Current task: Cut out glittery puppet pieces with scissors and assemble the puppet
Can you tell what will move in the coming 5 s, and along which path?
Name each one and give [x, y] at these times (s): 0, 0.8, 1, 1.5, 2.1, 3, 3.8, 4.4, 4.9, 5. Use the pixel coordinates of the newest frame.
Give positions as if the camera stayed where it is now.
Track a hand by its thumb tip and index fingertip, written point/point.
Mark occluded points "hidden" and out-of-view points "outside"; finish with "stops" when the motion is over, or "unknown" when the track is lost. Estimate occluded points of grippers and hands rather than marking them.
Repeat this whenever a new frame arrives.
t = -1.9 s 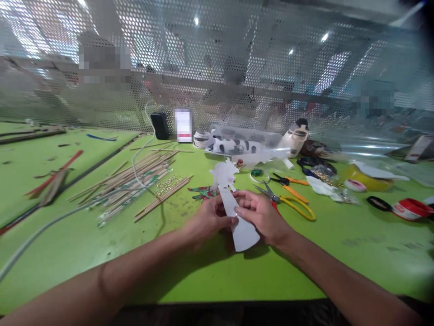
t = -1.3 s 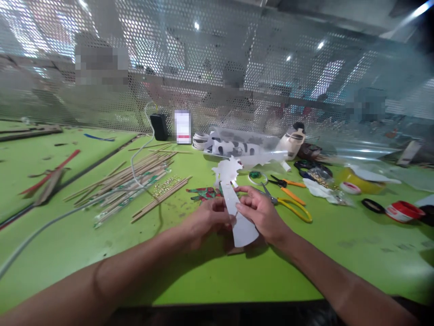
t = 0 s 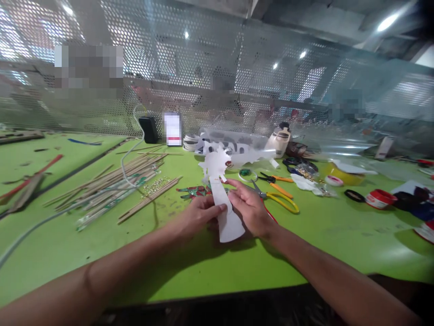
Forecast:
green and red glittery puppet figure with white back: [222, 198] [217, 196] [212, 197] [230, 187] [221, 205] [216, 198] [213, 194] [220, 201] stops
left hand: [232, 207]/[230, 212] [230, 203]/[227, 207] [221, 197]/[217, 205] [226, 211]/[222, 208] [221, 194]/[219, 195] [215, 188]/[213, 190] [211, 186]/[208, 190] [223, 197]/[222, 195] [225, 200]/[225, 200] [225, 196]/[227, 195]
right hand: [227, 194]/[221, 183] [226, 201]/[220, 180] [225, 198]/[219, 196] [225, 194]/[221, 196] [223, 197]/[219, 187] [221, 198]/[224, 214] [222, 206]/[227, 218] [226, 193]/[225, 194] [228, 186]/[229, 190] [227, 187]/[229, 190]

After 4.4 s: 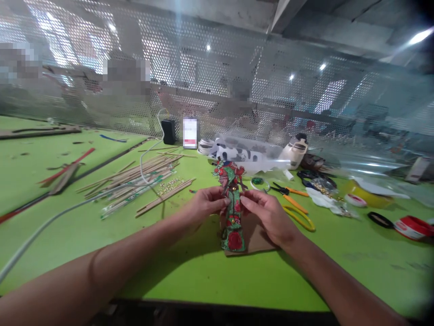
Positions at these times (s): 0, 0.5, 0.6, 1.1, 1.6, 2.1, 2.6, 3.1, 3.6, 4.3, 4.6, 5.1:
green and red glittery puppet figure with white back: [233, 206] [234, 207] [235, 207] [231, 206] [232, 210] [232, 206] [225, 195] [224, 196] [217, 195] [242, 227] [250, 237] [254, 240]
scissors with red and yellow handles: [290, 212] [290, 212] [290, 212] [290, 212] [290, 212] [290, 212] [290, 212] [290, 212] [290, 212] [280, 213] [309, 202] [302, 198]
left hand: [237, 203]/[235, 201] [239, 206]/[238, 206] [239, 202]/[241, 201] [240, 201]/[240, 195] [234, 199]/[235, 200] [241, 212]/[240, 212] [232, 198]/[233, 196] [224, 190]/[230, 191] [221, 190]/[223, 191] [249, 216]/[232, 211] [248, 233]/[244, 236] [248, 254]/[258, 250]
right hand: [241, 199]/[238, 200] [243, 192]/[242, 196] [242, 193]/[243, 196] [247, 191]/[243, 196] [242, 194]/[242, 196] [243, 195]/[242, 198] [230, 220]/[236, 227] [226, 226]/[235, 231] [271, 179]/[272, 185] [281, 206]/[276, 207] [297, 195]/[294, 191] [281, 195]/[285, 201]

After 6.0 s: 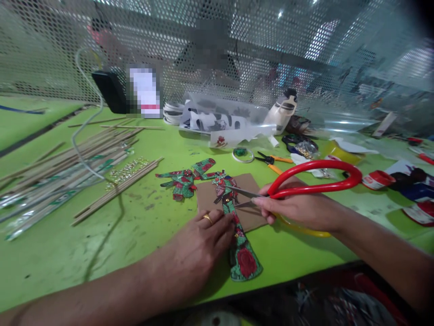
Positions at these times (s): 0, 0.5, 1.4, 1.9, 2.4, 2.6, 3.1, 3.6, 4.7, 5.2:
scissors with red and yellow handles: [292, 197] [290, 198] [289, 201] [291, 205] [293, 208] [293, 208] [293, 209] [294, 209] [263, 190] [257, 188]
right hand: [253, 199]/[266, 220] [250, 199]/[267, 220] [248, 200]/[261, 218] [248, 200]/[263, 221] [250, 201]/[260, 219] [250, 202]/[261, 219] [250, 201]/[263, 220] [250, 201]/[262, 220] [240, 194]/[256, 214] [238, 199]/[256, 218]

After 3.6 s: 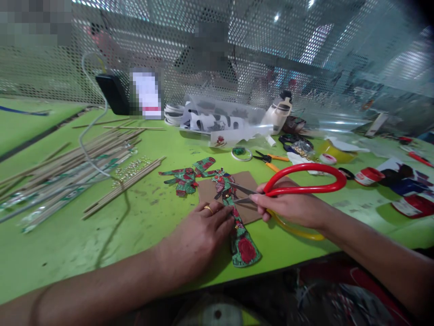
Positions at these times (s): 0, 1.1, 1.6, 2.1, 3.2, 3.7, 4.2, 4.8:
scissors with red and yellow handles: [286, 197] [265, 181] [261, 182] [267, 181] [278, 184] [278, 186] [278, 186] [271, 187]
right hand: [248, 195]/[260, 213] [239, 189]/[254, 206] [237, 194]/[254, 210] [239, 191]/[256, 208] [244, 191]/[259, 210] [245, 192]/[258, 210] [242, 192]/[257, 210] [236, 193]/[252, 209]

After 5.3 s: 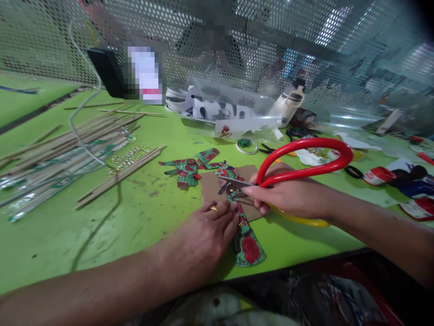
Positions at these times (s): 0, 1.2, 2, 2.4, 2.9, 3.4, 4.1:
scissors with red and yellow handles: [282, 183] [285, 184] [281, 185] [280, 184] [296, 186] [283, 186] [282, 187]
right hand: [244, 189]/[260, 208] [249, 190]/[264, 205] [246, 193]/[261, 204] [246, 191]/[262, 204] [252, 190]/[273, 211] [242, 189]/[260, 209] [244, 189]/[260, 210]

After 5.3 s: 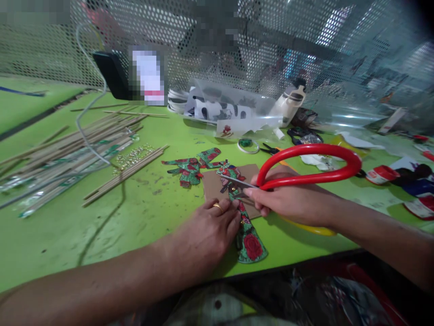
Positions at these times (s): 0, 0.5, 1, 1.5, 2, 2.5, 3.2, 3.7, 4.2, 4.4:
right hand: [245, 188]/[262, 208] [245, 188]/[261, 207] [244, 187]/[260, 207] [244, 187]/[259, 207] [247, 188]/[261, 208] [246, 187]/[260, 207] [246, 189]/[257, 205] [245, 188]/[255, 201] [246, 187]/[257, 203] [245, 185]/[258, 206]

